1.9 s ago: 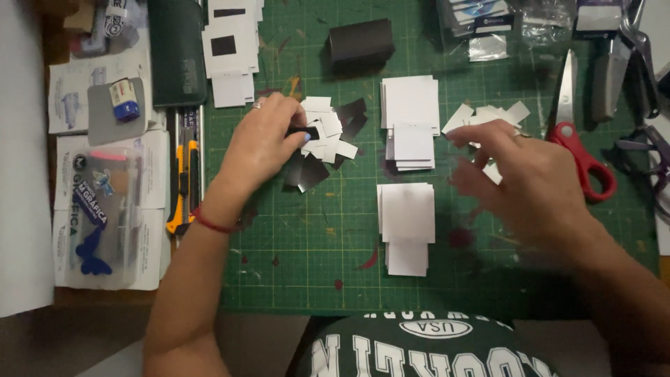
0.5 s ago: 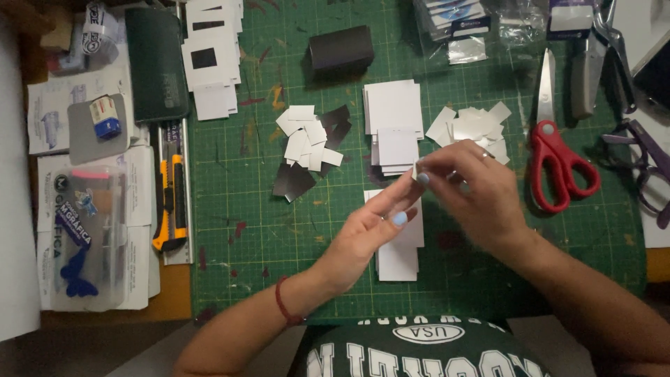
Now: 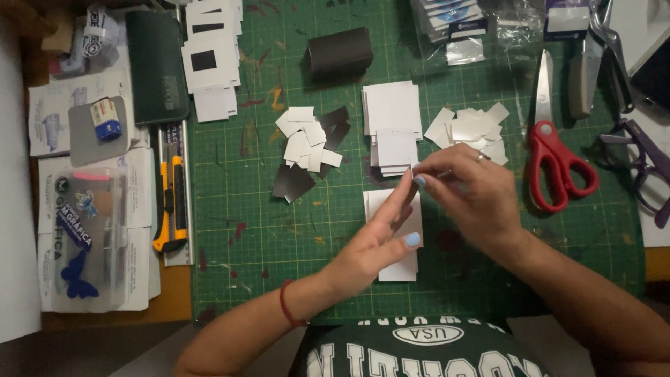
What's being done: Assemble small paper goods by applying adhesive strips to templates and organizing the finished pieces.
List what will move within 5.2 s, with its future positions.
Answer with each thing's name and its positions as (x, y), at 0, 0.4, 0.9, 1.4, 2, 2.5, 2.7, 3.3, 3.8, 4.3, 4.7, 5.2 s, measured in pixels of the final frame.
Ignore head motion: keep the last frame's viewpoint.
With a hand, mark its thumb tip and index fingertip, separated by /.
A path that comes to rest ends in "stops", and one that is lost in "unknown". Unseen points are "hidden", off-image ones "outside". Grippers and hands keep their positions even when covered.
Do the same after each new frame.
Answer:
black adhesive strip: (411, 174) (411, 176) (411, 176) (411, 175) (413, 176) (412, 176) (413, 176) (412, 177) (420, 180) (402, 204) (391, 179) (392, 184)
white backing paper piece: hidden hidden hidden hidden hidden hidden hidden hidden hidden (412, 204) (484, 126) hidden
left hand: (416, 241)/(410, 173) (416, 249)/(408, 177) (418, 251)/(407, 176) (418, 250)/(408, 175) (417, 252)/(408, 177) (418, 254)/(411, 179) (418, 255)/(409, 179) (424, 260)/(410, 181) (418, 240)/(416, 181) (394, 213)/(398, 207) (366, 183)/(370, 180) (369, 187)/(372, 191)
right hand: (426, 179)/(420, 170) (425, 180)/(420, 171) (424, 180)/(418, 172) (422, 181)/(418, 172) (422, 182)/(417, 172) (424, 179)/(417, 172) (426, 179)/(419, 172) (424, 185)/(418, 175) (423, 192)/(424, 183) (421, 215)/(415, 209) (500, 124)/(503, 117) (421, 192)/(412, 199)

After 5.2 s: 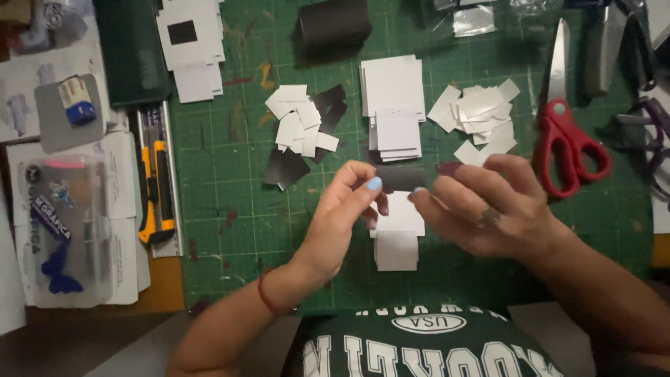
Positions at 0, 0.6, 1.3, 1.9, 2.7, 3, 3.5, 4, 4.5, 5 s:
black adhesive strip: (400, 179) (402, 187) (403, 206) (399, 205) (397, 203) (396, 203) (395, 203) (389, 199) (271, 105) (158, 15)
white paper template: (398, 222) (398, 222) (398, 222) (398, 222) (398, 222) (398, 222) (398, 222) (390, 213) (279, 165) (163, 33)
left hand: (374, 182)/(377, 186) (378, 198)/(383, 203) (400, 282)/(398, 232) (399, 273)/(400, 233) (398, 274)/(400, 234) (397, 276)/(398, 234) (397, 278)/(397, 232) (386, 252)/(385, 235) (229, 184)/(229, 178) (167, 87)/(164, 61)
right hand: (432, 188)/(422, 196) (450, 189)/(431, 193) (424, 201)/(421, 201) (420, 200)/(416, 197) (414, 196)/(419, 191) (411, 196)/(421, 188) (420, 194)/(429, 185) (429, 182)/(427, 177) (433, 179)/(425, 175) (429, 182)/(419, 176)

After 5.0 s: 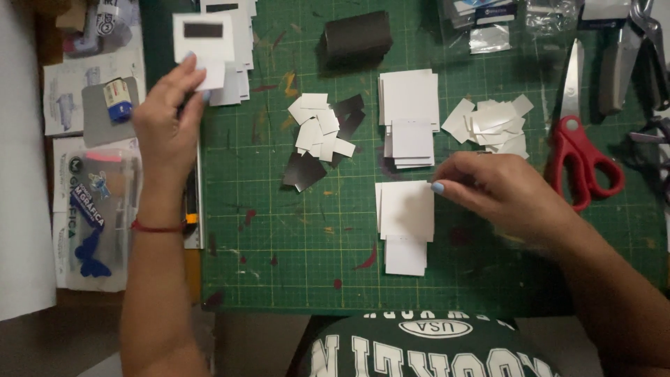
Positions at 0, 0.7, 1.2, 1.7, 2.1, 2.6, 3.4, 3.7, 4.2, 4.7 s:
black adhesive strip: (203, 30) (225, 55) stops
black adhesive strip: hidden hidden hidden (315, 107) (372, 136) (427, 180) stops
white paper template: (204, 46) (225, 70) stops
left hand: (203, 94)/(203, 70) (249, 115)/(252, 92) (310, 112)/(307, 94) (305, 108)/(304, 107) (365, 143)/(370, 143) (417, 193)/(427, 172) (439, 245)/(425, 166) (439, 251)/(420, 167) (443, 255)/(426, 169) (437, 255)/(422, 174)
right hand: (445, 191)/(434, 185) (442, 193)/(432, 187) (443, 195)/(431, 189) (440, 196)/(430, 190) (438, 193)/(428, 172) (442, 176)/(431, 183) (437, 182)/(430, 171) (436, 184)/(432, 173) (438, 180)/(433, 173) (434, 184)/(433, 173)

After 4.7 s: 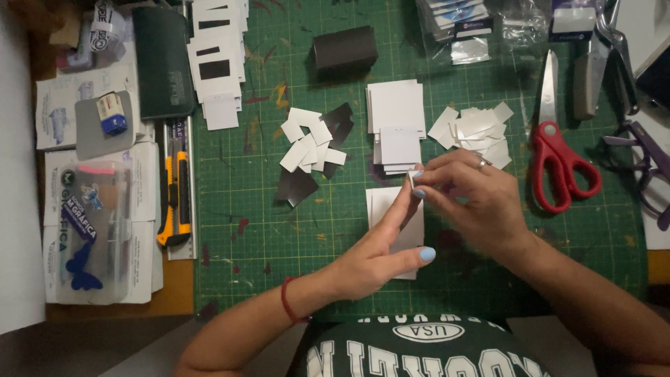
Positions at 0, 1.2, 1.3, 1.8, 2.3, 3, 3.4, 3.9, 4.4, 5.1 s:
black adhesive strip: (412, 181) (398, 182) (389, 176) (389, 176) (382, 173) (408, 190) (404, 213) stops
white backing paper piece: hidden (443, 164) (483, 128) (468, 136) hidden hidden hidden hidden hidden hidden
left hand: (426, 258)/(410, 180) (377, 188)/(379, 180) (370, 182)/(371, 175) (368, 179)/(371, 172) (365, 179)/(367, 174) (388, 209)/(386, 182) (402, 287)/(392, 231) (403, 279)/(393, 233) stops
right hand: (422, 189)/(420, 179) (469, 161)/(459, 163) (498, 129)/(503, 124) (480, 147)/(466, 121) (472, 146)/(453, 125) (430, 192)/(438, 192) (419, 206)/(416, 207) stops

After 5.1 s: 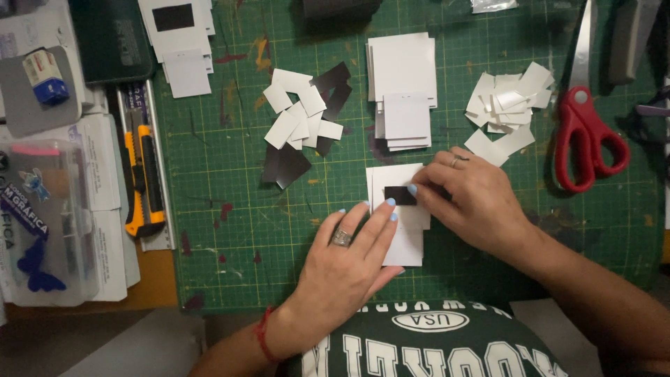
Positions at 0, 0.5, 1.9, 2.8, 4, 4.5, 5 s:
black adhesive strip: (400, 196) (397, 196) (384, 202) (165, 31) (162, 22) stops
black adhesive strip: (283, 127) (283, 127) (283, 127) (283, 127) (272, 118) (401, 185) (418, 191)
white paper template: (402, 212) (402, 212) (378, 212) (173, 50) (170, 44) stops
left hand: (402, 266)/(391, 221) (399, 268)/(390, 220) (370, 247)/(375, 236) (187, 97)/(186, 91) (267, 125)/(257, 128) (394, 188)/(395, 180) (415, 186)/(430, 185)
right hand: (416, 188)/(417, 186) (406, 190)/(422, 184) (435, 165)/(444, 161) (430, 169)/(435, 162) (425, 175)/(427, 168) (412, 192)/(405, 179) (445, 181)/(427, 172)

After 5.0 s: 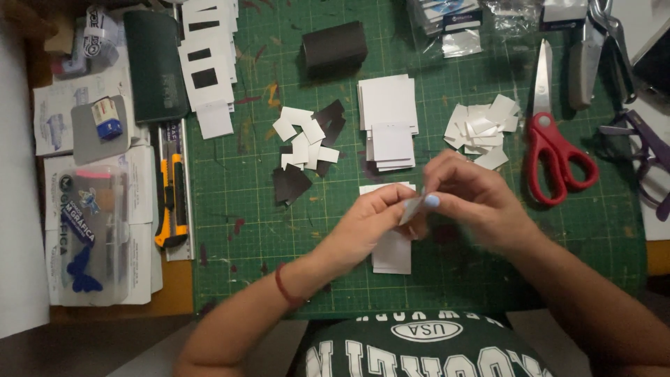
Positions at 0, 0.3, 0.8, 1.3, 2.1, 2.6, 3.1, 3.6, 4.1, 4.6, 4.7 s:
black adhesive strip: (412, 208) (433, 195) (416, 174) (416, 176) (415, 178) (414, 179) (415, 180) (416, 181) (418, 180) (415, 195) (410, 201)
left hand: (412, 205)/(425, 204) (410, 208)/(426, 185) (416, 230)/(415, 175) (427, 248)/(413, 177) (429, 253)/(413, 180) (432, 257)/(414, 182) (431, 259)/(415, 184) (431, 257)/(416, 180) (437, 261)/(416, 180) (409, 217)/(417, 186) (408, 211)/(413, 189)
right hand: (435, 198)/(419, 191) (439, 184)/(426, 177) (428, 180)/(421, 172) (426, 187)/(420, 176) (430, 188)/(425, 178) (426, 191)/(423, 180) (427, 188)/(420, 181) (428, 193)/(422, 176) (432, 197)/(426, 180) (419, 208)/(411, 200) (418, 213)/(411, 206)

